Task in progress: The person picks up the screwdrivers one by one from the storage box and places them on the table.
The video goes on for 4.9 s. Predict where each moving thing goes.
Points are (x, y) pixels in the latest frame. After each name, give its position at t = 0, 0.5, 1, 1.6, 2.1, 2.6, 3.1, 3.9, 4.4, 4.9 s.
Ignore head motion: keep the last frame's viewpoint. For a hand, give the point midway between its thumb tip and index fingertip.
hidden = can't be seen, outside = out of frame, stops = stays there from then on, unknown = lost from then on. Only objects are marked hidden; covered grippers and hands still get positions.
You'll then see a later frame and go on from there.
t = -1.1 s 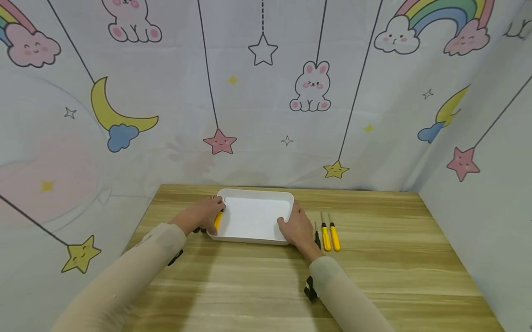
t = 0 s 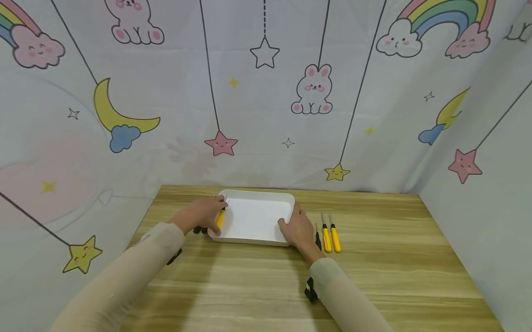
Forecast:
yellow-handled screwdriver: (222, 216) (220, 212) (218, 211) (216, 210) (215, 210) (210, 211) (203, 212) (195, 215) stops
left hand: (222, 219) (220, 213) (219, 212) (217, 211) (216, 209) (211, 211) (206, 212) (196, 215) (194, 220) (195, 222)

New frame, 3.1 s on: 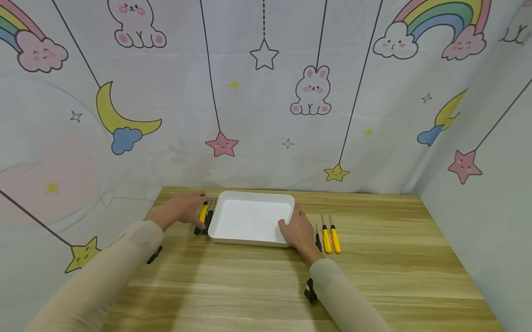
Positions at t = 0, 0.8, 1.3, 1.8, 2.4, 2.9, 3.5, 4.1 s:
yellow-handled screwdriver: (204, 212) (196, 215) (195, 218) (196, 219) (196, 219) (189, 217) (188, 218) (195, 218)
left hand: (206, 212) (196, 215) (195, 220) (196, 223) (196, 222) (195, 217) (187, 219) (193, 220)

